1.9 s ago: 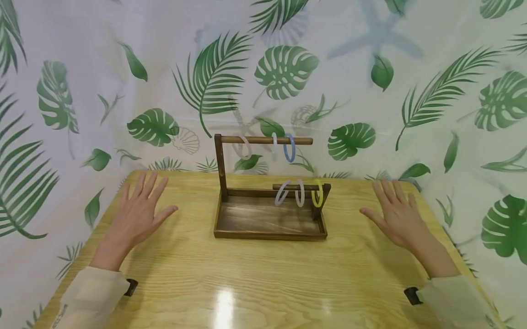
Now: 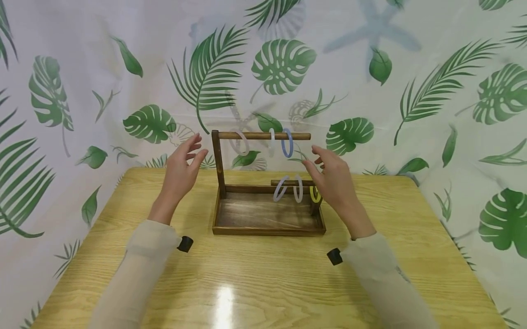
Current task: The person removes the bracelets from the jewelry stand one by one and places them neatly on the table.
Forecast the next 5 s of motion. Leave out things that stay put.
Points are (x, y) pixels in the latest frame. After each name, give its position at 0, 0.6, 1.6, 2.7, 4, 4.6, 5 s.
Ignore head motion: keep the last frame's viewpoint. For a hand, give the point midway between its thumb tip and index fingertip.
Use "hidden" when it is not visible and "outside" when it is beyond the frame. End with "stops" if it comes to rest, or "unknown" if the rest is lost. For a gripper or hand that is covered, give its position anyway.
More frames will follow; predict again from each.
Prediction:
blue bangle bracelet: (287, 143) (287, 143) (288, 142) (287, 142) (297, 143) (299, 144) (302, 145)
left hand: (216, 144) (223, 135) (230, 132) stops
right hand: (312, 155) (303, 150) (293, 148) (292, 147) (304, 150) (306, 150) (310, 149)

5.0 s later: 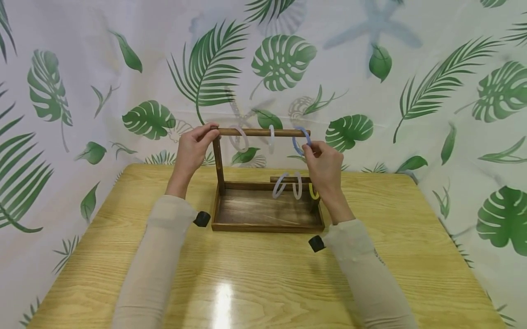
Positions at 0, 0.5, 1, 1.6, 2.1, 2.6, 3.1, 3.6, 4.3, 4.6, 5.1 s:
blue bangle bracelet: (301, 142) (305, 142) (310, 142) (324, 147) (334, 152) (340, 157) (344, 163) (342, 173) (333, 185) (328, 190) (310, 207)
right hand: (310, 147) (313, 147) (317, 147) (332, 151) (342, 156) (348, 161) (351, 167) (350, 176) (342, 188) (336, 192) (320, 206)

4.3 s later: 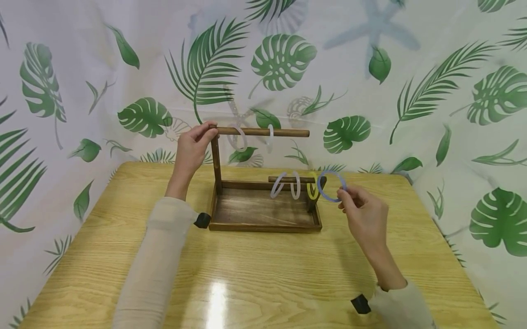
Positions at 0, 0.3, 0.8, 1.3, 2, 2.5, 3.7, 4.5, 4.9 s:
blue bangle bracelet: (332, 186) (326, 191) (308, 207) (292, 222) (279, 236) (272, 245) (269, 253) stops
right hand: (341, 189) (334, 193) (318, 206) (304, 220) (293, 232) (285, 238) stops

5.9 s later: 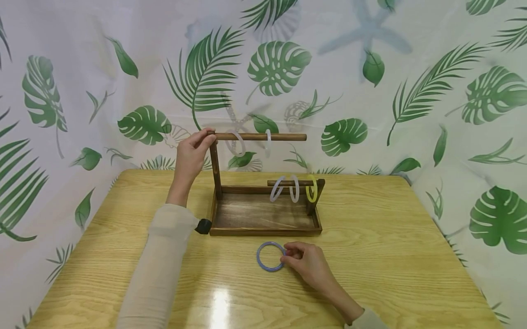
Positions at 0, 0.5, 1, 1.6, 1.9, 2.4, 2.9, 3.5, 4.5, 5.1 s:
right hand: (288, 246) (290, 244) (295, 230) (302, 203) (303, 184) (302, 163) (296, 152) (284, 147) (273, 148) (275, 147)

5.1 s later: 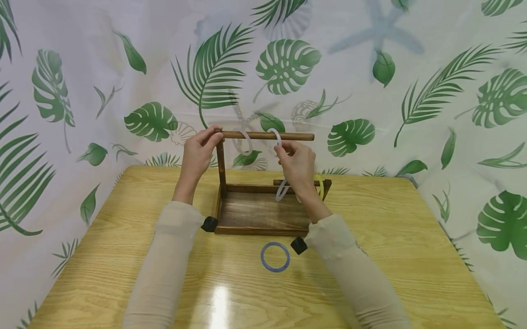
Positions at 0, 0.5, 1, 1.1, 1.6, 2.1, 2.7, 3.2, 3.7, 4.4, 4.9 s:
white bangle bracelet: (273, 143) (275, 144) (280, 144) (281, 144) (286, 145) (292, 145) (299, 146) (302, 147) (305, 147) (308, 146) (312, 146)
right hand: (282, 147) (288, 146) (292, 148) (293, 148) (297, 149) (304, 150) (310, 150) (314, 150) (317, 151) (321, 151) (323, 152)

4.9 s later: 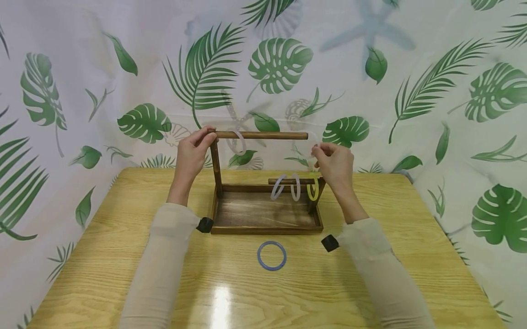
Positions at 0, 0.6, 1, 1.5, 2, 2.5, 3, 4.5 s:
white bangle bracelet: (306, 144) (318, 150) (329, 156) (339, 162) (347, 173) (355, 182) (356, 190) (337, 215)
right hand: (317, 150) (329, 154) (338, 158) (349, 164) (357, 173) (363, 181) (366, 188) (348, 211)

